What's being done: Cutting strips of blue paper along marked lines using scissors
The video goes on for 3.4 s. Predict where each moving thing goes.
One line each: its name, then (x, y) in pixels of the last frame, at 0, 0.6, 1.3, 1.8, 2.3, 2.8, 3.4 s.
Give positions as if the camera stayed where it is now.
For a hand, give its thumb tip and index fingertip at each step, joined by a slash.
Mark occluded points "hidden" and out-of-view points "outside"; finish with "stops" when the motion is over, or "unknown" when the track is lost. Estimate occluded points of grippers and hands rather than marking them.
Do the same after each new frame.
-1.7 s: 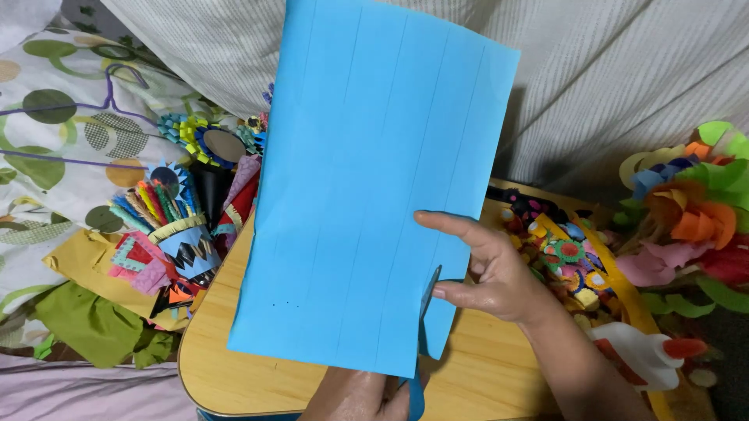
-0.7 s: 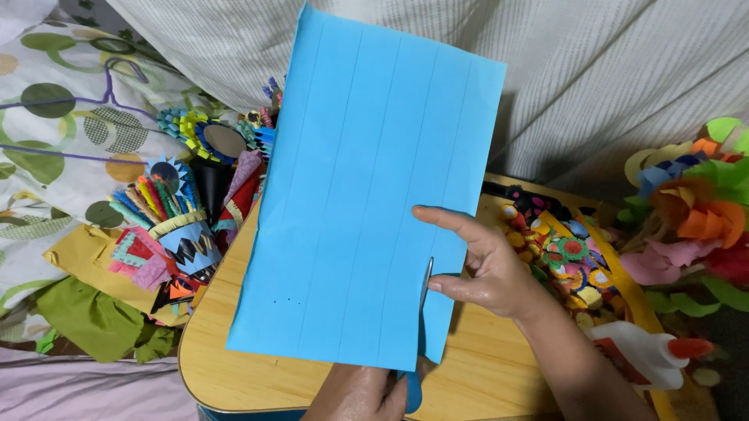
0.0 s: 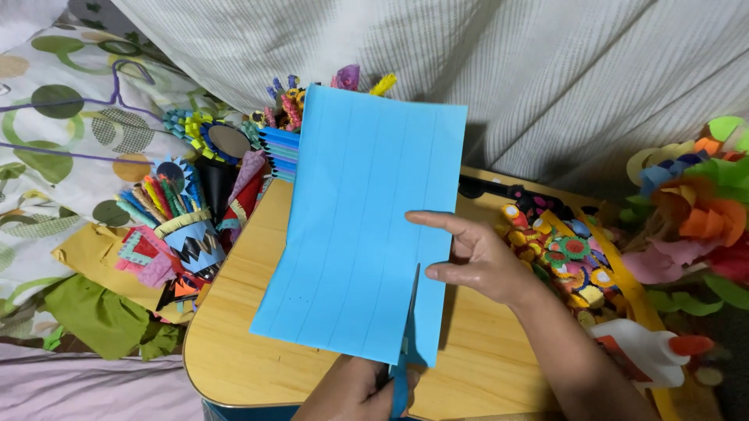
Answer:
blue lined paper sheet: (366, 225) (363, 198) (374, 218) (366, 210) (379, 191) (378, 192) (372, 197)
blue-handled scissors: (406, 339) (418, 329) (416, 307) (424, 326) (432, 342) (431, 333) (430, 327)
left hand: (414, 373)/(417, 368) (410, 364)/(419, 336) (425, 332)/(431, 339) (424, 350)/(437, 352) (432, 354)/(439, 355) (437, 356)/(438, 356) (426, 360)/(422, 359)
right hand: (427, 271)/(412, 218) (434, 285)/(421, 224) (425, 259)/(411, 209) (434, 276)/(422, 208) (452, 291)/(441, 221) (447, 287)/(437, 218) (443, 286)/(434, 216)

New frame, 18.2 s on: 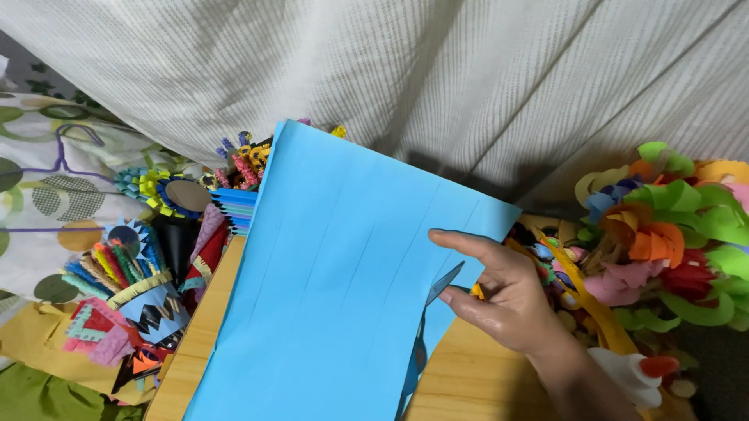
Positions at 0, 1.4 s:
blue lined paper sheet: (345, 287) (331, 282)
blue paper strip: (442, 313) (422, 337)
right hand: (443, 293)/(436, 240) (457, 281)/(452, 222)

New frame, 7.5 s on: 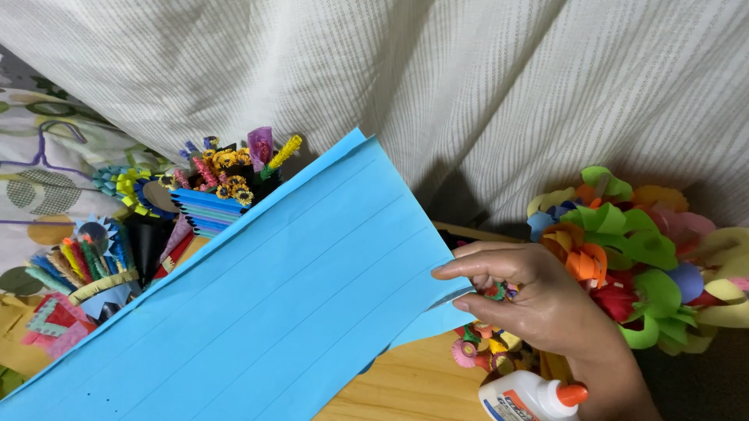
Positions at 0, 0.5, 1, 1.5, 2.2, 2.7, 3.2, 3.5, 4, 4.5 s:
blue lined paper sheet: (269, 306) (272, 307) (368, 289) (392, 265) (404, 242) (408, 218) (381, 221) (384, 241) (364, 292) (363, 331)
blue-handled scissors: hidden hidden (312, 243) (297, 213) (291, 211) (264, 205) (239, 207) (240, 208) (191, 199) (192, 200)
blue paper strip: (427, 325) (420, 333) (296, 412) stops
right hand: (456, 304)/(438, 276) (458, 307)/(439, 276) (497, 261)/(489, 233) (516, 232)/(535, 184) (555, 321)/(588, 229) (399, 368)/(395, 328) (383, 353)/(383, 311) (402, 351)/(402, 313) (419, 359)/(407, 323) (415, 363)/(416, 308)

